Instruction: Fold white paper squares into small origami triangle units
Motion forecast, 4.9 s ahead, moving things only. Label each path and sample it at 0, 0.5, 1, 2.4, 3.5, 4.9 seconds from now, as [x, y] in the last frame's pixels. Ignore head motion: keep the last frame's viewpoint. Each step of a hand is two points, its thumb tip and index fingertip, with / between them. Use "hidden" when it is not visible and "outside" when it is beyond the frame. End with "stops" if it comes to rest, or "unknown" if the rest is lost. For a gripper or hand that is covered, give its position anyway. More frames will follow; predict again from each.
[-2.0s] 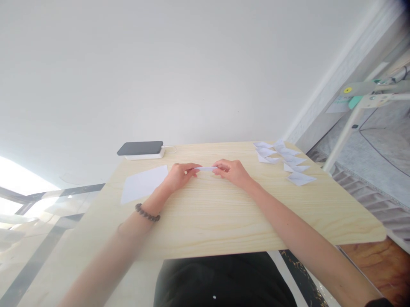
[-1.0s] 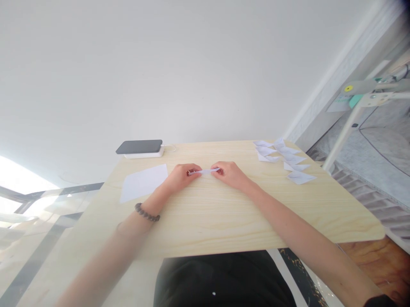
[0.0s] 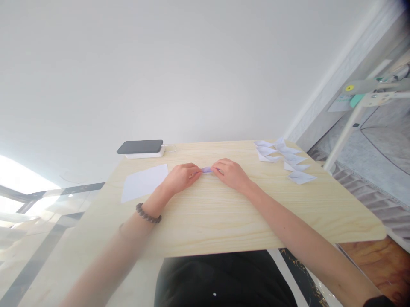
small white origami paper boat: [206, 171] [209, 178] [208, 179] [207, 173] [207, 174] [207, 178]
left hand: [201, 174]/[203, 175] [205, 181]/[206, 177] [206, 183]/[207, 180] [199, 175]/[202, 178] [201, 176]/[203, 174] [208, 184]/[207, 176]
right hand: [214, 169]/[211, 171] [212, 179]/[212, 178] [210, 181]/[211, 180] [218, 171]/[212, 171] [214, 176]/[212, 173] [210, 181]/[209, 178]

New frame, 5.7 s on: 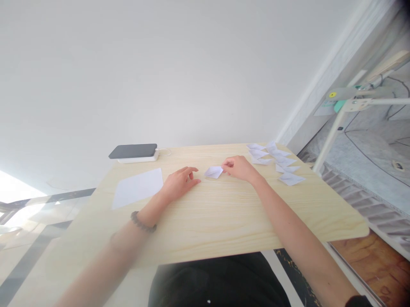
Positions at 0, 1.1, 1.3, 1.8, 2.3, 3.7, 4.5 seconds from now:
small white origami paper boat: [214, 172] [264, 167] stops
white paper square: [138, 188] [138, 188] [138, 188] [145, 186] [170, 185] [198, 176] [205, 173]
left hand: [199, 180]/[199, 172] [202, 186]/[205, 176] [202, 186]/[205, 176] [158, 177]/[160, 173] [185, 179]/[173, 172] [200, 179]/[192, 164] [197, 173]/[199, 169]
right hand: [224, 168]/[222, 171] [265, 162]/[268, 161] [245, 161]/[246, 162] [202, 183]/[199, 173] [204, 181]/[203, 169] [205, 175]/[204, 175] [214, 172]/[211, 175]

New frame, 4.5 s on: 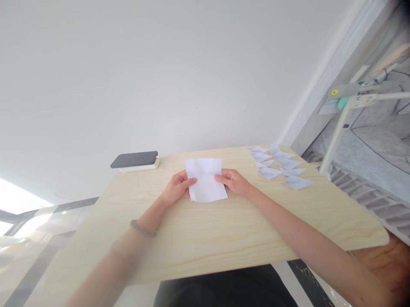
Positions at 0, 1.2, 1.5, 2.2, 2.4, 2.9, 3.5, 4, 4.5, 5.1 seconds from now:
white paper square: [206, 180] [205, 184] [204, 185] [204, 187] [204, 188] [205, 188] [205, 191] [204, 194] [204, 198] [201, 194]
left hand: [198, 180]/[201, 175] [199, 177]/[200, 174] [199, 178]/[199, 174] [201, 180]/[200, 175] [201, 180]/[200, 175] [201, 180]/[200, 176] [202, 180]/[202, 179] [204, 181]/[203, 183] [206, 184]/[206, 186] [202, 180]/[202, 183]
right hand: [216, 178]/[213, 181] [221, 174]/[210, 173] [215, 177]/[212, 173] [214, 176]/[213, 177] [214, 176]/[213, 178] [214, 176]/[213, 178] [214, 178]/[212, 181] [212, 181]/[210, 183] [210, 184]/[208, 186] [218, 180]/[218, 184]

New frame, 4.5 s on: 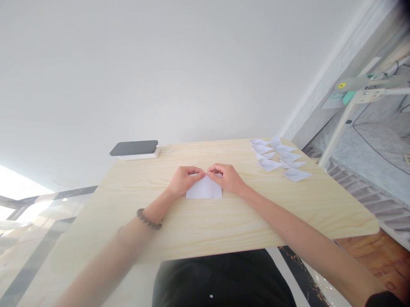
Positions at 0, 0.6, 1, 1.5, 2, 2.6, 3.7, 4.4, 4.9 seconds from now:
white paper square: [204, 187] [201, 182] [204, 186] [209, 188] [213, 185] [206, 193] [204, 187] [206, 179] [204, 180]
left hand: [206, 173]/[205, 176] [202, 170]/[201, 173] [205, 173]/[205, 176] [204, 176]/[204, 179] [194, 177]/[195, 183] [202, 178]/[204, 183] [199, 176]/[196, 183] [199, 176]/[202, 171] [197, 175]/[203, 171]
right hand: [210, 174]/[208, 176] [218, 171]/[218, 175] [211, 174]/[208, 179] [213, 176]/[211, 180] [218, 173]/[216, 178] [210, 178]/[208, 182] [219, 174]/[217, 179] [213, 172]/[215, 172] [215, 176]/[205, 173]

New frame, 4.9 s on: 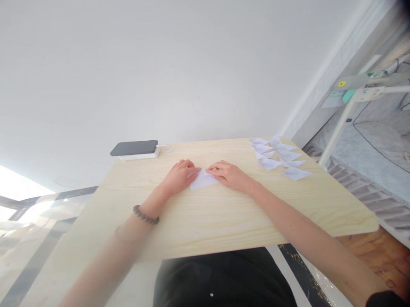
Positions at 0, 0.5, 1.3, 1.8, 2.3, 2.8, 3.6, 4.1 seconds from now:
white paper square: [204, 179] [204, 180] [204, 180] [205, 180] [202, 184] [205, 188] [200, 186] [204, 192]
left hand: [197, 175]/[202, 170] [197, 175]/[205, 170] [197, 175]/[204, 171] [203, 175]/[206, 170] [203, 175]/[202, 174] [204, 174]/[204, 178] [201, 172]/[200, 176] [204, 178]/[204, 181]
right hand: [215, 175]/[205, 173] [216, 175]/[207, 173] [217, 176]/[208, 175] [218, 176]/[209, 176] [216, 175]/[214, 177] [209, 175]/[208, 178] [219, 176]/[220, 182] [212, 177]/[213, 182]

